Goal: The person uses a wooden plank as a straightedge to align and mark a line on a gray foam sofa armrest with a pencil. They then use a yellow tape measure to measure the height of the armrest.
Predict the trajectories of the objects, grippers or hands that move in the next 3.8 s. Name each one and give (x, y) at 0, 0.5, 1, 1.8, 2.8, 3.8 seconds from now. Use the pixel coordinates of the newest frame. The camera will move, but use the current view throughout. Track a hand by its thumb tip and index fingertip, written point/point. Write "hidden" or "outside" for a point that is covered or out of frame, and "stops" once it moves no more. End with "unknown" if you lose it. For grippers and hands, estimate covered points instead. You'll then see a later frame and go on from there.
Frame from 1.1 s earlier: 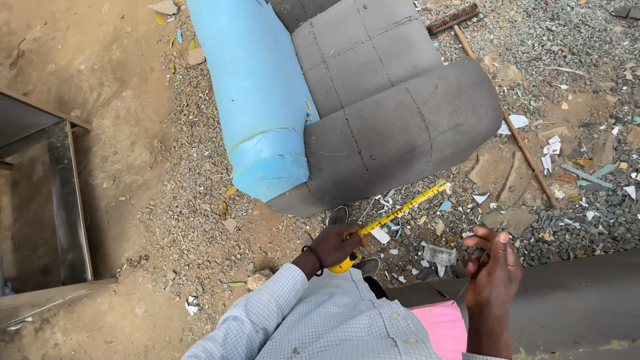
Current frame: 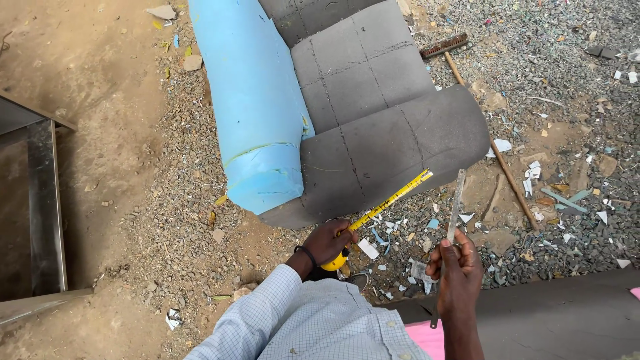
yellow tape measure: (335, 262) (337, 265) (339, 271) (334, 281) (221, 212) (169, 153)
thin metal hacksaw blade: (450, 236) (452, 253) (459, 262) (446, 266) (308, 178) (275, 132)
left hand: (350, 232)/(356, 241) (355, 238)/(358, 247) (356, 243)/(361, 252) (352, 252)/(356, 263) (234, 185)/(239, 195) (178, 130)/(184, 138)
right hand: (446, 242)/(452, 226) (445, 254)/(446, 242) (452, 261)/(450, 250) (440, 264)/(438, 254) (298, 186)/(301, 182) (261, 133)/(264, 141)

